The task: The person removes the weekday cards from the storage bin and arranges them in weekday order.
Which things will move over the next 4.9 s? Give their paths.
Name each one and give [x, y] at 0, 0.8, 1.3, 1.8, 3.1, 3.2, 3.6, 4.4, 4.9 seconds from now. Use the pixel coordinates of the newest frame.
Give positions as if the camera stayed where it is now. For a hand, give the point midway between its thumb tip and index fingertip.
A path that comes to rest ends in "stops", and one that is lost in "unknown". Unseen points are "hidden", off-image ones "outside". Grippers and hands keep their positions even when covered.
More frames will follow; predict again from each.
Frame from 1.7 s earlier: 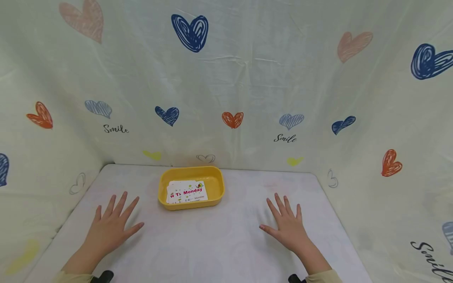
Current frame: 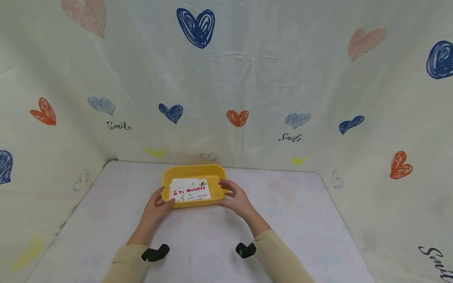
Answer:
Monday card: [197, 189] [197, 190] [198, 190] [199, 191] [195, 189] [196, 188] [206, 180] [239, 175] [248, 182]
right hand: [215, 191] [201, 189] [199, 188] [199, 188] [202, 186] [203, 183] [214, 176] [248, 172] [258, 181]

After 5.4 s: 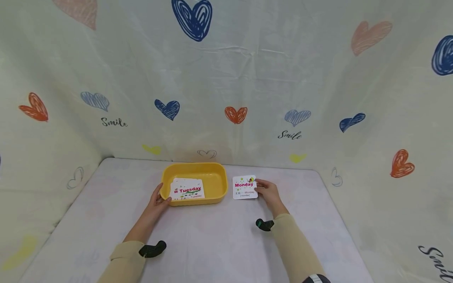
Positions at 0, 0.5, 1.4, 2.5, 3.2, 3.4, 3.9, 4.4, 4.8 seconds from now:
right hand: [254, 185] [253, 187] [239, 178] [203, 181] [196, 186] stops

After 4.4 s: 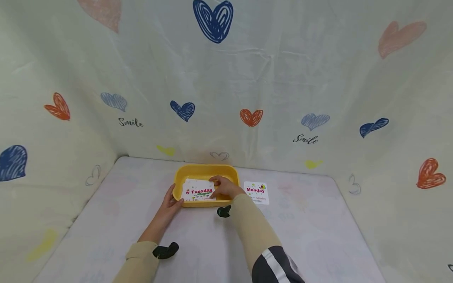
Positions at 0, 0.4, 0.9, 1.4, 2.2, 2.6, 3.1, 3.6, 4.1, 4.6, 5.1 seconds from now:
Tuesday card: [202, 190] [203, 191] [203, 191] [202, 191] [203, 190] [209, 186] [223, 183] [238, 181] [256, 184] [267, 187] [273, 189]
right hand: [206, 190] [206, 191] [208, 192] [209, 190] [208, 185] [213, 180] [226, 177] [244, 175] [262, 180] [274, 183] [282, 186]

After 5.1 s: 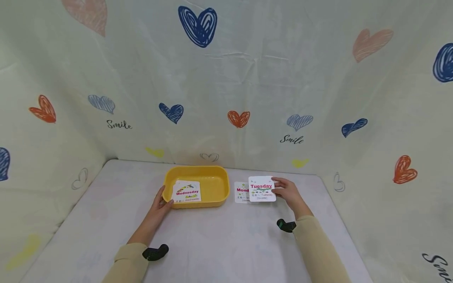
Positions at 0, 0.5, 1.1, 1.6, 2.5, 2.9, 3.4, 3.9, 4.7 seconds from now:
Tuesday card: [262, 189] [270, 191] [273, 193] stops
right hand: [271, 186] [279, 190] [283, 192] [282, 194] [281, 196] [281, 197] [276, 189] [257, 185] [221, 184]

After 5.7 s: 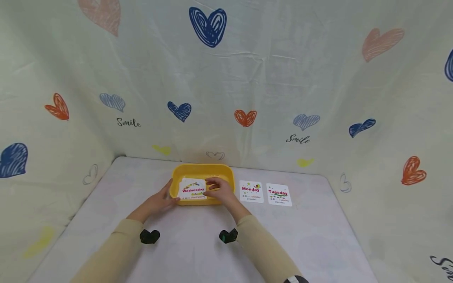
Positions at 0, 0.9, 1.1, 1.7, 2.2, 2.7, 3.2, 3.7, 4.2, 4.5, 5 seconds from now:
Wednesday card: [193, 189] [194, 189] [194, 189] [194, 189] [194, 189] [194, 189] [193, 188] [197, 184] [209, 178] [217, 178] [232, 178]
right hand: [202, 188] [198, 189] [198, 189] [198, 189] [200, 190] [201, 188] [201, 185] [205, 177] [218, 172] [226, 171] [243, 174]

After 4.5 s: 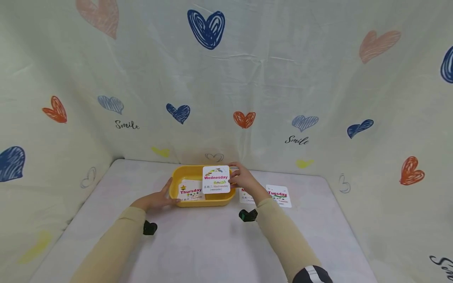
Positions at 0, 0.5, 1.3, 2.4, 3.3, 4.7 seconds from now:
Wednesday card: [216, 179] [231, 180] [254, 185] [281, 191] [293, 195] [305, 196]
right hand: [225, 173] [242, 176] [266, 183] [292, 195] [306, 197] [316, 202]

